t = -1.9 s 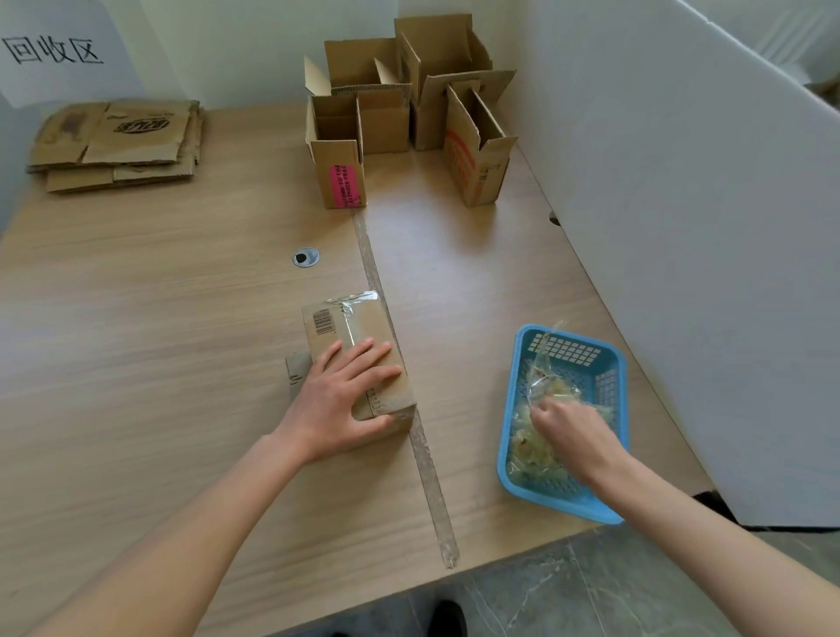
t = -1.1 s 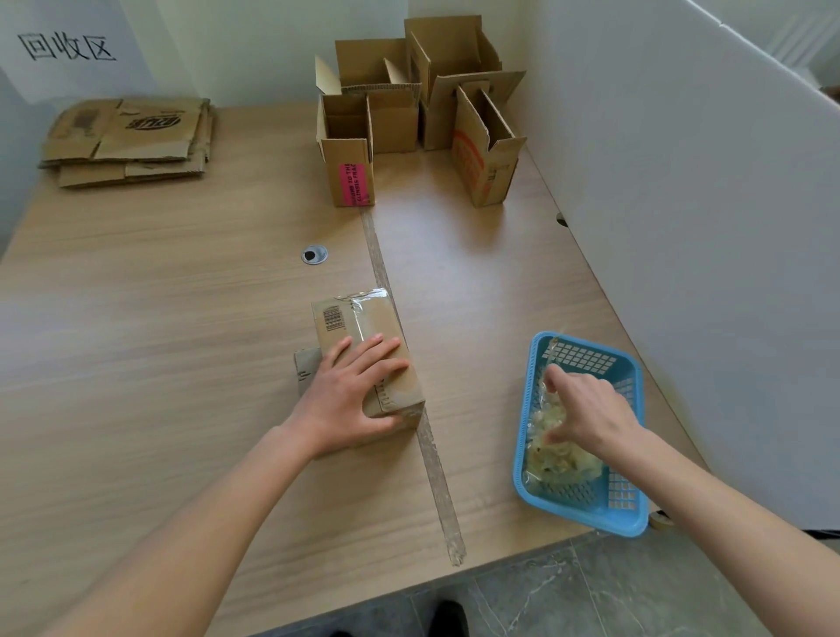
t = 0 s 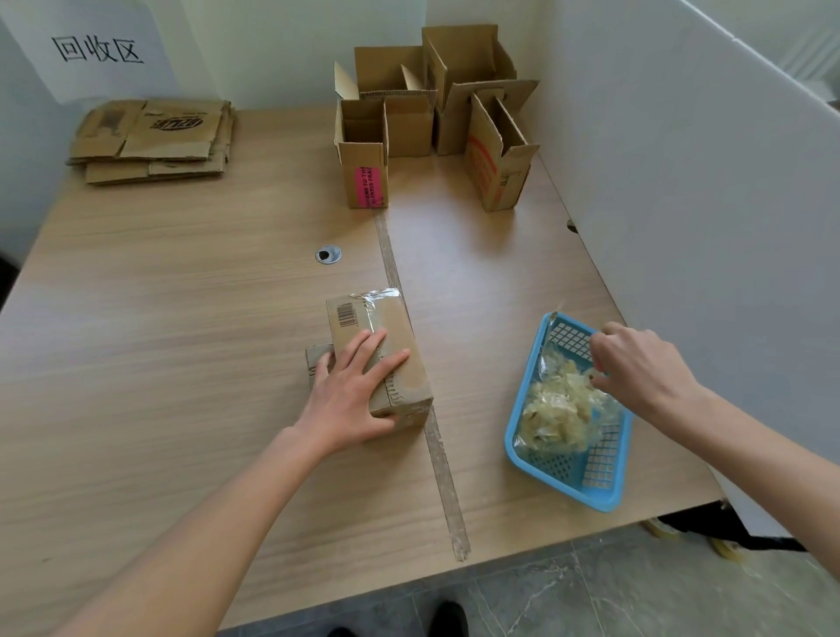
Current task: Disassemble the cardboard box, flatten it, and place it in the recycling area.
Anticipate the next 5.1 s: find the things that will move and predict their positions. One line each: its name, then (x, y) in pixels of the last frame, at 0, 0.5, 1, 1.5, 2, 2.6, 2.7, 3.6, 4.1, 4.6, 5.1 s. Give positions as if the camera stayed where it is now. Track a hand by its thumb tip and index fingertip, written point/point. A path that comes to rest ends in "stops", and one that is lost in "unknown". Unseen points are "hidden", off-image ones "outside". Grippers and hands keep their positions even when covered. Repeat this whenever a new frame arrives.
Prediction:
cardboard box with barcode: (377, 361) (377, 360) (343, 376) (320, 373) (321, 371) (322, 364) (321, 365) (328, 364) (350, 366) (335, 363) (369, 393)
blue plastic basket: (571, 411) (554, 406) stops
strip of clear tape: (373, 313) (373, 313) (373, 313) (373, 313) (373, 313) (336, 355) (335, 356) (343, 354) (354, 339) (339, 340) (439, 321)
left hand: (396, 420)/(404, 347) (397, 418)/(396, 338) (365, 435)/(367, 352) (353, 432)/(346, 348) (357, 427)/(346, 349) (355, 422)/(347, 348) (356, 423)/(348, 348) (356, 424)/(350, 347) (330, 434)/(361, 343) (350, 398)/(316, 336) (325, 426)/(346, 354)
right hand: (598, 372)/(608, 361) (576, 361)/(549, 357) (385, 408)/(385, 377) (352, 415)/(379, 383) (361, 398)/(383, 379) (364, 391)/(379, 377) (365, 392)/(381, 379) (385, 383)/(390, 399) (374, 379)/(371, 373) (343, 379)/(350, 382) (476, 291)/(468, 295)

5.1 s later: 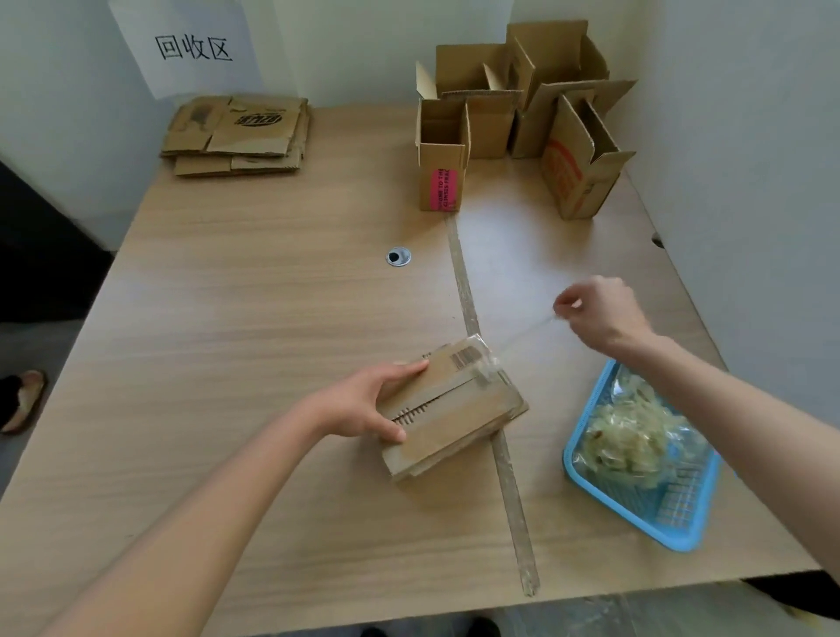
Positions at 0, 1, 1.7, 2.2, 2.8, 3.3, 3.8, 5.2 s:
cardboard box with barcode: (449, 407) (441, 399) (436, 397) (434, 397) (433, 396) (434, 400) (434, 401) (440, 406)
strip of clear tape: (520, 336) (486, 368) (491, 398) (491, 398) (494, 399) (493, 402) (493, 404) (499, 413)
left hand: (404, 438)/(426, 364) (443, 441)/(446, 348) (431, 436)/(448, 344) (432, 438)/(447, 345) (432, 439)/(446, 346) (423, 440)/(448, 349) (428, 443)/(449, 349) (421, 443)/(452, 355)
right hand: (569, 309)/(558, 312) (490, 406)/(468, 384) (505, 395)/(493, 389) (482, 439)/(489, 428) (491, 430)/(489, 430) (509, 420)/(489, 426) (491, 432)/(494, 430) (510, 439)/(522, 427)

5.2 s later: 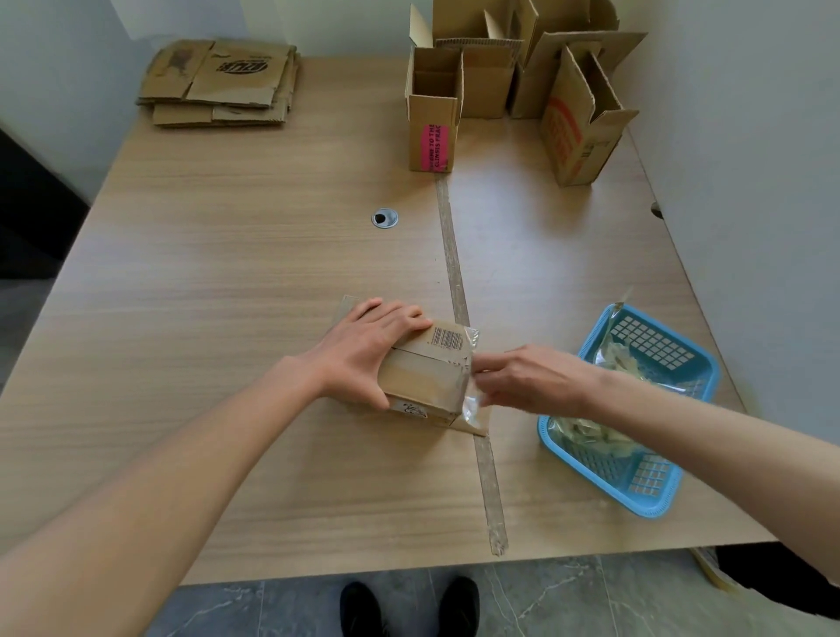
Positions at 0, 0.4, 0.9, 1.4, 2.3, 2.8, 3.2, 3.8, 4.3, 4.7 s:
cardboard box with barcode: (412, 369) (417, 367) (416, 372) (424, 371) (423, 376) (413, 366) (393, 352) (386, 288) (377, 308) (374, 345)
blue plastic basket: (631, 408) (631, 408) (631, 408) (631, 408) (635, 425) (646, 416) stops
strip of clear tape: (471, 377) (484, 324) (493, 371) (618, 353) hidden hidden hidden hidden hidden hidden
left hand: (391, 405)/(427, 318) (444, 377)/(437, 315) (454, 393)/(443, 333) (468, 386)/(451, 331) (468, 387)/(449, 332) (402, 306)/(382, 290) (382, 341)/(305, 277) (338, 272)/(323, 248) (295, 380)/(327, 338) (352, 377)/(349, 356)
right hand: (479, 402)/(494, 393) (476, 331)/(491, 316) (491, 363)/(488, 357) (622, 366)/(627, 350) (674, 396)/(654, 341) (443, 365)/(452, 309) (445, 291)/(461, 288) (430, 289)/(455, 242) (478, 366)/(438, 327) (430, 375)/(440, 335)

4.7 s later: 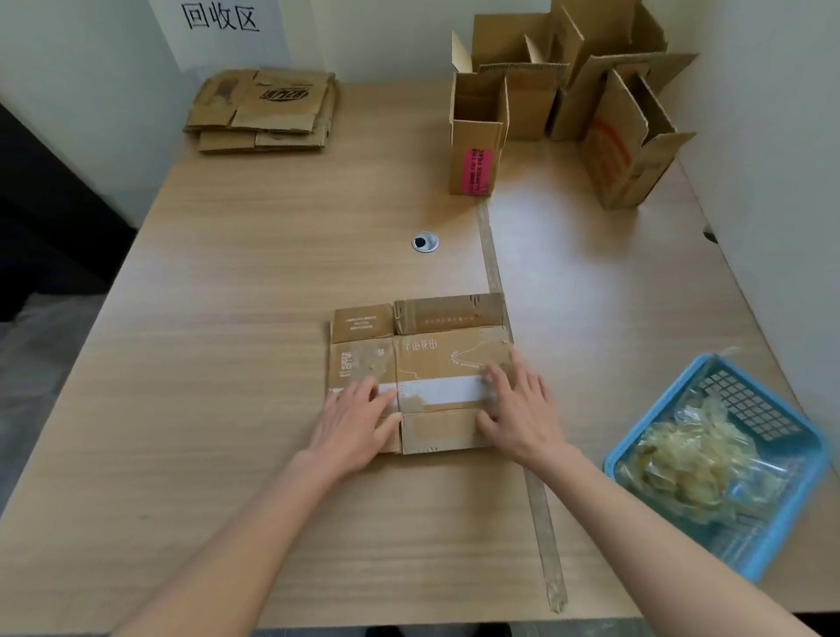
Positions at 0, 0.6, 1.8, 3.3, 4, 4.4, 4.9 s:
cardboard box with barcode: (420, 376) (419, 373) (429, 392) outside (69, 37) (159, 51) (235, 80)
left hand: (401, 410)/(394, 387) (422, 376)/(404, 340) (413, 411)/(359, 364) outside (50, 63)/(18, 13) (145, 74)/(126, 37) (216, 78)/(209, 75)
right hand: (479, 409)/(488, 366) (437, 370)/(452, 331) (465, 408)/(471, 373) outside (107, 68)/(136, 25) (188, 74)/(213, 42) (261, 92)/(282, 82)

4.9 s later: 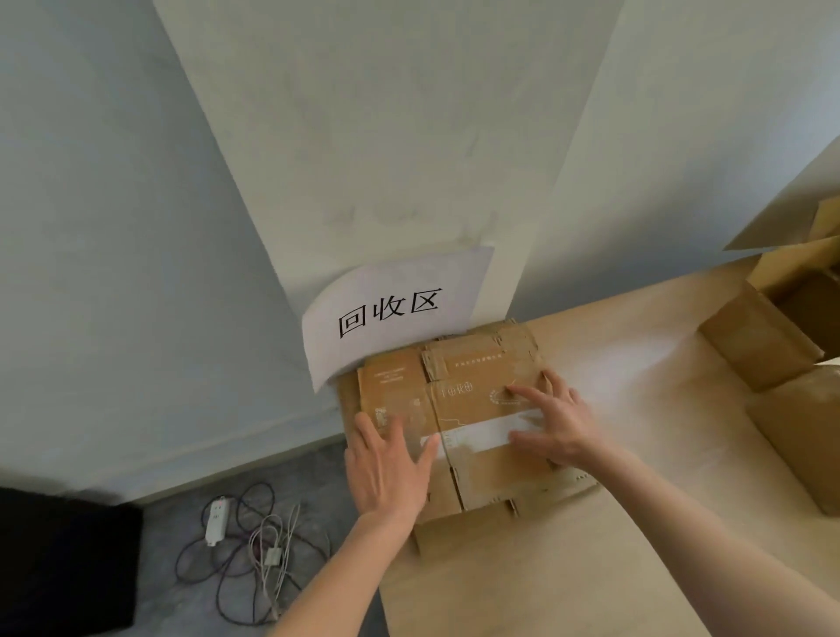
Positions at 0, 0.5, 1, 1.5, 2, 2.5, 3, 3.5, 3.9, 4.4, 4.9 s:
cardboard box with pink sticker: (803, 433) (803, 433) (803, 433) (803, 433) (803, 433) (803, 433) (803, 433) (803, 433) (803, 433) (802, 433) outside
left hand: (438, 432)/(392, 407) (462, 447)/(445, 394) (476, 455)/(455, 402) outside unknown
right hand: (508, 430)/(508, 387) (481, 412)/(485, 376) (496, 418)/(516, 389) outside unknown

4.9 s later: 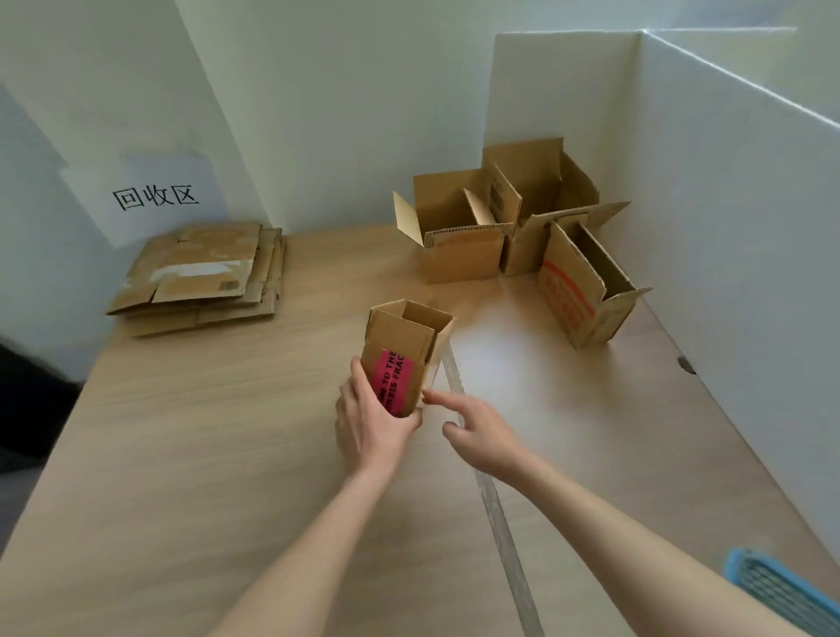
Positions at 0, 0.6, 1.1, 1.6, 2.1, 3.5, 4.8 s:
cardboard box with pink sticker: (404, 357) (373, 399) (413, 555) (418, 587) (408, 596) (393, 619) (392, 614)
left hand: (430, 403)/(353, 356) (280, 489)/(254, 414) (356, 552)/(342, 562) (461, 635)/(437, 541) outside/(426, 551) outside/(411, 579) outside/(409, 575)
right hand: (455, 428)/(422, 389) (415, 522)/(436, 422) outside/(490, 511) outside/(466, 538) outside/(466, 589) outside outside

